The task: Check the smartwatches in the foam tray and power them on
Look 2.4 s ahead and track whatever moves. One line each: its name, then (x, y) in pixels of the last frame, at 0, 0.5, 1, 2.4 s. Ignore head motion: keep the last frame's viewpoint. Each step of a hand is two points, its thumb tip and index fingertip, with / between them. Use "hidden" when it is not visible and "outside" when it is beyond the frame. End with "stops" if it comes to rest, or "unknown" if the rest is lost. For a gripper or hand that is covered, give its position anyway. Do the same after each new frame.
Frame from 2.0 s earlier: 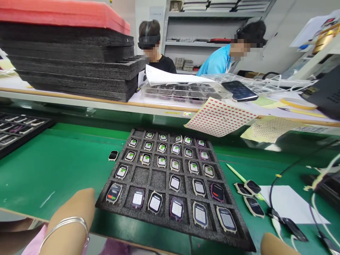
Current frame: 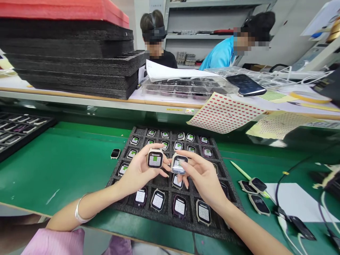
silver smartwatch: (155, 159) (154, 157) (148, 162) (147, 177)
silver smartwatch: (180, 164) (176, 163) (162, 166) (165, 179)
silver smartwatch: (177, 181) (177, 181) hidden (185, 164)
left hand: (167, 165)/(165, 145) (163, 170)/(164, 146) (157, 173)/(154, 144) (186, 166)/(184, 157)
right hand: (181, 161)/(175, 151) (175, 170)/(173, 148) (163, 175)/(158, 158) (219, 162)/(209, 148)

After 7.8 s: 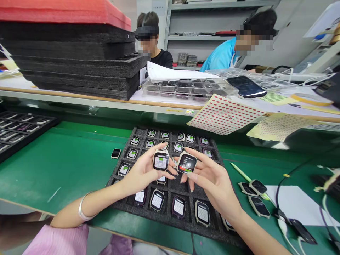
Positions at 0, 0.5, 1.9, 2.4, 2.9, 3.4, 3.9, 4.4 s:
silver smartwatch: (161, 161) (159, 160) (181, 182) stops
silver smartwatch: (187, 164) (188, 168) (203, 185) stops
purple smartwatch: hidden hidden (220, 195) (224, 197) (239, 189) (251, 180) (213, 158) (207, 158)
silver smartwatch: (228, 222) (228, 222) (228, 222) (228, 222) (235, 232) (213, 206) (170, 162) (173, 165)
left hand: (169, 170)/(169, 143) (171, 168)/(169, 143) (185, 193)/(189, 170) (201, 209)/(201, 196) (236, 239)/(229, 215) (222, 226)/(213, 198) (173, 176)/(177, 155) (174, 173)/(181, 151)
right hand: (187, 170)/(185, 148) (191, 165)/(183, 154) (201, 192)/(197, 174) (228, 205)/(223, 192) (233, 193)/(231, 180) (233, 188)/(232, 160) (201, 161)/(202, 146) (199, 162)/(198, 148)

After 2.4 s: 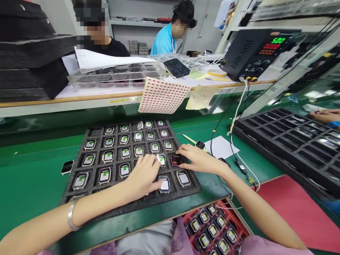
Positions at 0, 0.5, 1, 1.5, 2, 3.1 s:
purple smartwatch: (176, 160) (183, 150) (168, 141) (136, 133) (135, 135) (131, 143)
silver smartwatch: (183, 178) (187, 181) (164, 171) (118, 150) (120, 152) (115, 153)
left hand: (161, 177)/(160, 167) (188, 186)/(182, 172) (169, 184)/(164, 165) (121, 162)/(123, 141) (120, 159)/(127, 136) (119, 150)/(125, 139)
right hand: (181, 165)/(177, 157) (181, 154)/(180, 145) (166, 151)/(165, 129) (137, 139)/(139, 125) (139, 140)/(139, 128) (140, 139)/(136, 132)

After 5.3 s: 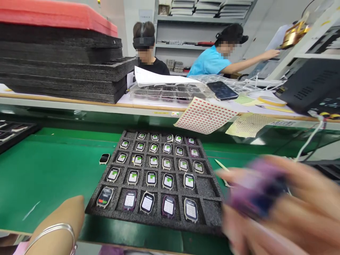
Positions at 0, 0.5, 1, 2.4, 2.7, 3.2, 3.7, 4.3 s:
purple smartwatch: hidden (170, 158) (175, 162) (172, 165) (171, 164) (181, 171) (205, 185) (204, 185)
silver smartwatch: hidden (137, 168) (158, 172) (148, 162) (148, 160) (154, 166) (198, 202) (218, 215)

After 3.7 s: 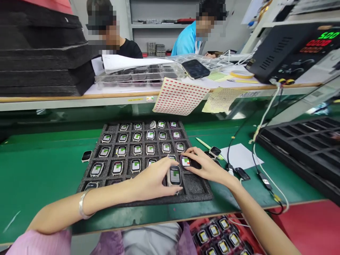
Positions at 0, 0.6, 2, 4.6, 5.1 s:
silver smartwatch: (175, 176) (193, 182) stops
left hand: (180, 188)/(181, 166) (185, 196)/(181, 177) (129, 146)/(130, 131) unknown
right hand: (186, 166)/(180, 155) (193, 173)/(187, 169) (141, 145)/(146, 126) unknown

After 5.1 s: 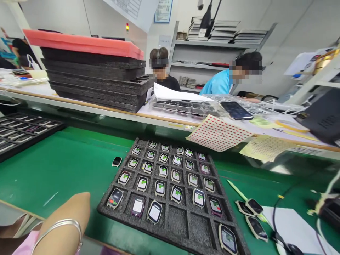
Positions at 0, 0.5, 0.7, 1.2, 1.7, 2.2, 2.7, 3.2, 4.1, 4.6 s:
purple smartwatch: hidden hidden (167, 165) (169, 167) (166, 163) (165, 164) (166, 165) (173, 185) (175, 205) (175, 205)
silver smartwatch: hidden (197, 165) (195, 165) (196, 169) (193, 169) (192, 173) (191, 172) (198, 195) (201, 208) (202, 214)
silver smartwatch: (155, 212) (155, 212) (155, 212) (155, 212) (155, 212) (155, 212) (155, 212) (155, 212) (155, 212) (155, 203)

